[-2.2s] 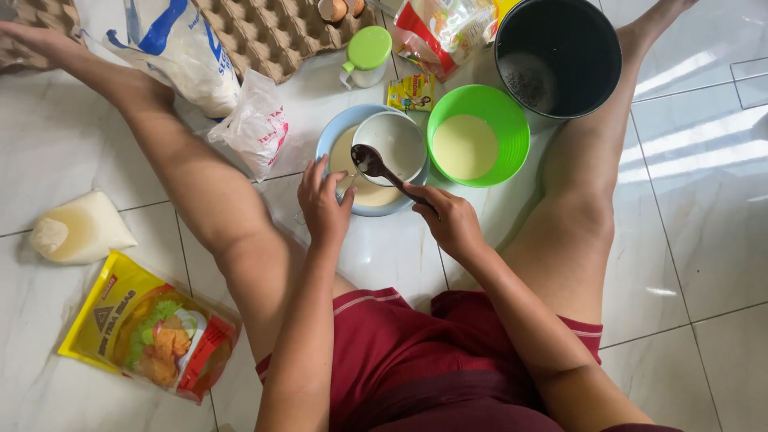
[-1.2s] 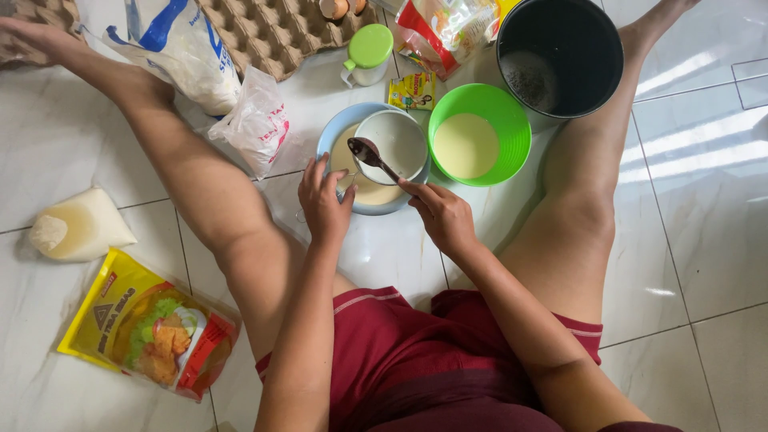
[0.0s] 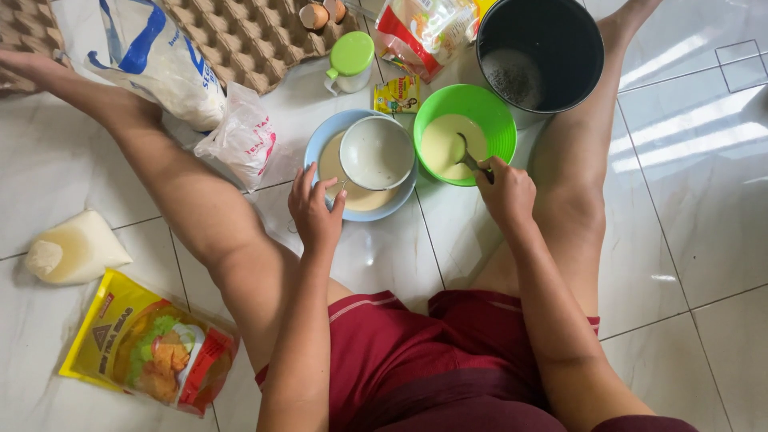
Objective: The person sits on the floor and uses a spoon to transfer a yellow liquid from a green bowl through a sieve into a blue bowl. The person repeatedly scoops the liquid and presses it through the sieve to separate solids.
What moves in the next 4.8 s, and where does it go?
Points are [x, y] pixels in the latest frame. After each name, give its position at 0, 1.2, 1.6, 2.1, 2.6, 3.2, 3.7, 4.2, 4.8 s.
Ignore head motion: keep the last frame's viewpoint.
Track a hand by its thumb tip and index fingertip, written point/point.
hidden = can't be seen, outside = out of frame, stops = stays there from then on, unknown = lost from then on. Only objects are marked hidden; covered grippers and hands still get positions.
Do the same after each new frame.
dark brown wooden spoon: [473, 163] [559, 81] [483, 134] [407, 157] [407, 162] [404, 148] [409, 130] [410, 156] [412, 157]
right hand: [479, 174]/[482, 170] [563, 151]/[572, 143] [506, 162]/[501, 153] [435, 179]/[435, 169] [423, 181]/[422, 172] [430, 182]/[423, 159] [445, 179]/[436, 159] [434, 194]/[430, 172] [435, 196]/[432, 174]

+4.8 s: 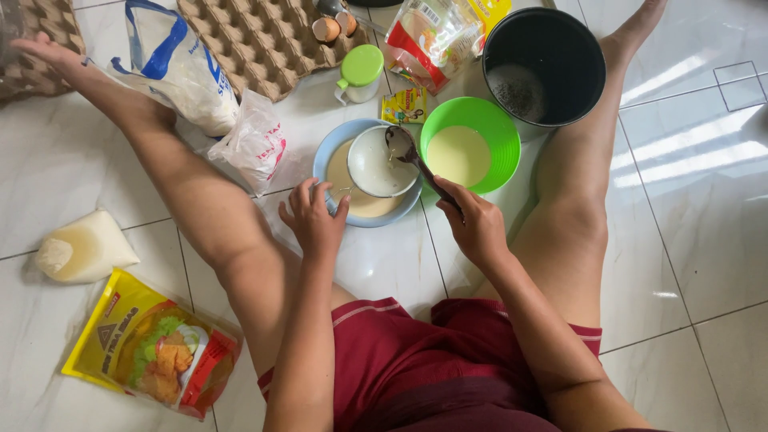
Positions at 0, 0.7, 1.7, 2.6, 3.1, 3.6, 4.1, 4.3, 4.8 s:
dark brown wooden spoon: [419, 163] [424, 166] [411, 162] [394, 181] [395, 185] [401, 182] [403, 175] [394, 183] [401, 185]
left hand: [345, 200]/[330, 190] [323, 201]/[313, 214] stops
right hand: [441, 202]/[439, 180] [443, 202]/[440, 179] [431, 193]/[423, 176] [415, 192]/[411, 187] [410, 193]/[408, 187] [421, 189]/[418, 187] [418, 183]/[417, 180] [410, 191]/[408, 187] [417, 191]/[416, 189]

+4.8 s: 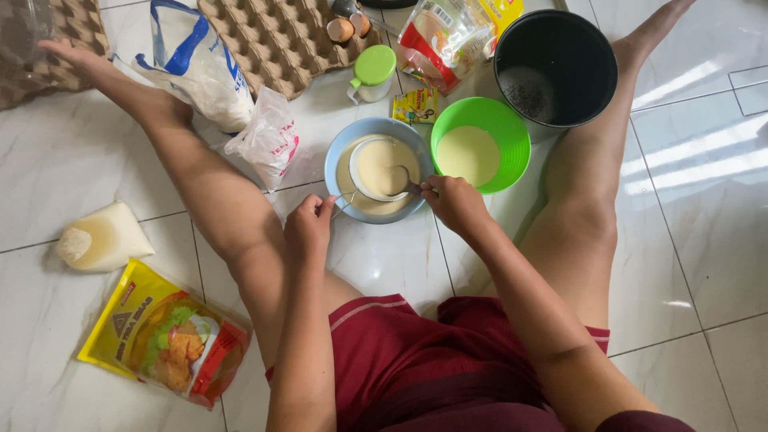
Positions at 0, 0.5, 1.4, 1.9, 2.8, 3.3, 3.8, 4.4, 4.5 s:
dark brown wooden spoon: [410, 187] [415, 186] [415, 189] [418, 190] [423, 149] [421, 137] [425, 142] [427, 150] [430, 141]
round sieve with wire handle: [384, 168] [384, 169] [384, 168] [385, 170] [384, 152] [384, 152] [388, 155] stops
right hand: [427, 194]/[426, 192] [428, 192]/[429, 192] [429, 195]/[429, 192] [433, 208]/[433, 194] [449, 183]/[446, 171] [459, 184]/[455, 164] [462, 181]/[451, 166] [455, 187]/[449, 169] [462, 183]/[456, 165]

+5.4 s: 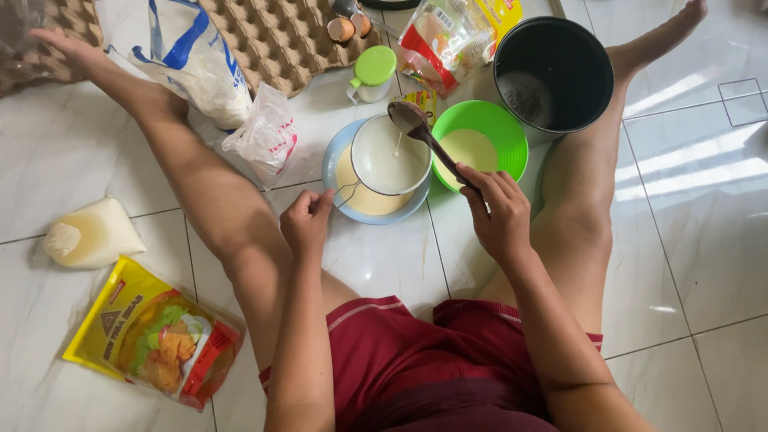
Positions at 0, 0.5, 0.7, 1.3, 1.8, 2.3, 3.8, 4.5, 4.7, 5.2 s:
dark brown wooden spoon: [433, 144] [444, 147] [439, 148] [455, 154] [421, 178] [404, 191] [434, 167] [430, 160] [433, 159] [426, 157]
round sieve with wire handle: [390, 155] [379, 144] [377, 142] [369, 135] [364, 130] [364, 129] [356, 128] [363, 133] [360, 131] [376, 158]
left hand: [331, 191]/[322, 208] [322, 189]/[318, 205] [320, 188]/[317, 204] [313, 187]/[311, 203] [312, 185]/[310, 201] [313, 184]/[311, 200] [306, 186]/[307, 200] [310, 187]/[309, 201] [306, 186]/[305, 200] [315, 192]/[302, 209]
right hand: [463, 183]/[459, 166] [468, 185]/[470, 164] [467, 189]/[470, 164] [485, 185]/[485, 167] [442, 201]/[439, 184] [419, 208]/[414, 195] [473, 205]/[466, 198] [468, 199]/[462, 189] [469, 194]/[466, 179] [471, 188]/[462, 180]

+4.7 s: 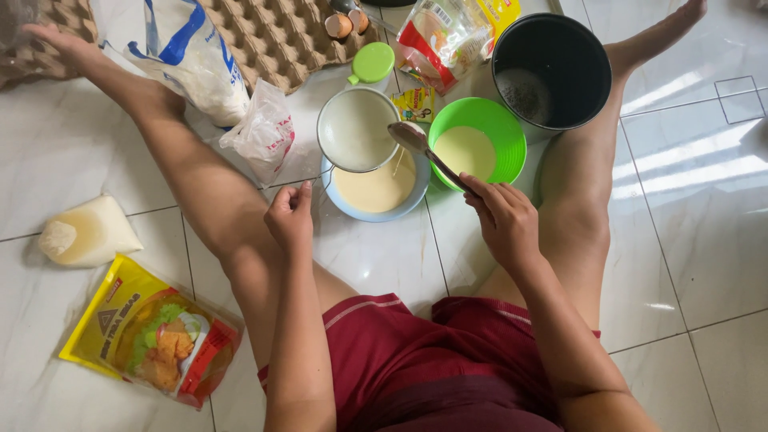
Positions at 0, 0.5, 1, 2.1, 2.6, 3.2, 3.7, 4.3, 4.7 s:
dark brown wooden spoon: [432, 157] [425, 155] [403, 162] [437, 163] [422, 147] [421, 165] [408, 185] [419, 142] [444, 145]
round sieve with wire handle: [359, 130] [375, 156] [383, 166] [373, 154] [378, 160] [358, 141] [346, 130] [378, 149] [384, 157]
left hand: [305, 185]/[304, 199] [313, 191]/[301, 208] [322, 195]/[306, 210] [316, 191]/[301, 207] [319, 192]/[303, 207] [303, 187]/[292, 206] [293, 185]/[286, 203] [318, 187]/[307, 206] [327, 190]/[318, 205]
right hand: [468, 192]/[466, 178] [470, 187]/[462, 178] [444, 188]/[433, 181] [461, 196]/[457, 176] [463, 169]/[450, 163] [461, 197]/[453, 188] [447, 212]/[438, 203] [460, 186]/[451, 171] [475, 188]/[475, 165]

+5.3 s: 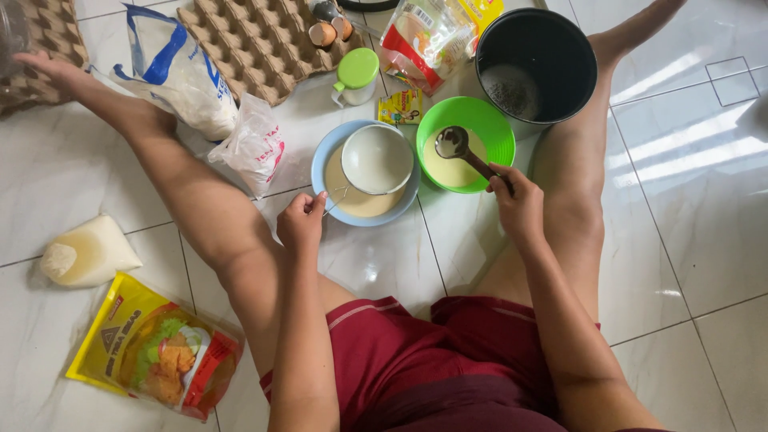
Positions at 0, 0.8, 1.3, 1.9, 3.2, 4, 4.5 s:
dark brown wooden spoon: [469, 157] [457, 165] [442, 155] [409, 114] [405, 164] [398, 159] [401, 166]
right hand: [495, 180]/[492, 165] [491, 187]/[485, 172] [483, 186]/[476, 166] [463, 175]/[453, 156] [428, 185]/[422, 173] stops

